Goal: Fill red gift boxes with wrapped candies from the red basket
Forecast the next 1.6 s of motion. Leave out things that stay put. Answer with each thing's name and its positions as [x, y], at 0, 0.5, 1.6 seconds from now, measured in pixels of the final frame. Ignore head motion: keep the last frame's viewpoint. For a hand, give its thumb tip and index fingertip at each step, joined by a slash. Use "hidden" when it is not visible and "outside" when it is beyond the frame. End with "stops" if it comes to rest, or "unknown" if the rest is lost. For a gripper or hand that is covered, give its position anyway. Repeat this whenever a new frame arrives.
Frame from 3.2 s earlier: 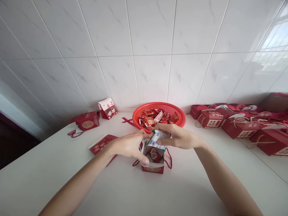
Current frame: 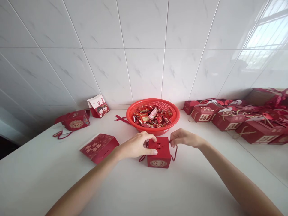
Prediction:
red gift box with gold emblem and cord handles: [159, 154] [160, 156] [175, 153]
left hand: [158, 153]/[155, 144] [159, 153]/[156, 145] [174, 116]/[176, 108]
right hand: [171, 144]/[174, 146] [160, 147]/[160, 147] [164, 125]/[169, 120]

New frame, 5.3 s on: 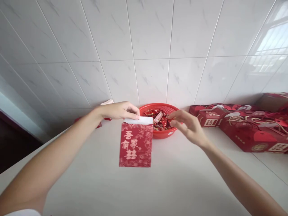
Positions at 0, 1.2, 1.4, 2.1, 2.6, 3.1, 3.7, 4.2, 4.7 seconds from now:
red floral gift box with white flap: [136, 143] [156, 150] stops
left hand: [143, 119]/[138, 122] [157, 133]/[158, 136] [155, 132]/[157, 134] [165, 129]/[172, 125] [154, 115]/[162, 114] [160, 110]/[165, 105] [166, 108]/[167, 108] [163, 123]/[163, 122] [163, 127]/[163, 126]
right hand: [173, 121]/[171, 119] [162, 136]/[160, 138] [171, 116]/[170, 119] [173, 107]/[173, 108] [169, 107]/[171, 108] [166, 108]/[167, 110] [169, 106]/[169, 108] [172, 104]/[173, 107] [173, 103]/[173, 107]

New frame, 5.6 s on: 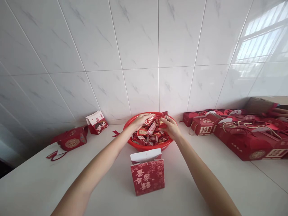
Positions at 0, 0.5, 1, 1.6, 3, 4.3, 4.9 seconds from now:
left hand: [155, 115]/[154, 118] [161, 115]/[158, 121] [149, 143]/[152, 141] [154, 121]/[154, 120] [141, 139]/[144, 129] [148, 132]/[143, 135] [146, 132]/[149, 132]

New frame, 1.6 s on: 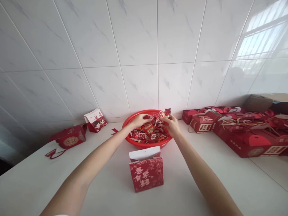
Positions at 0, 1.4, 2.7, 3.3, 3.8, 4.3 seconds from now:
left hand: [153, 119]/[154, 118] [140, 136]/[144, 127] [147, 129]/[142, 132] [145, 129]/[148, 130] [145, 136]/[148, 135] [146, 133]/[146, 132]

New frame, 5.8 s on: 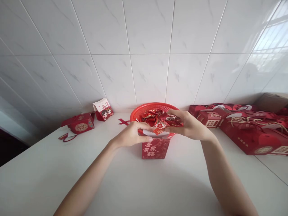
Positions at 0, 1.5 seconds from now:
bunch of red wrapped candies: [166, 124] [159, 124]
right hand: [165, 129]/[162, 123] [148, 127]/[161, 124]

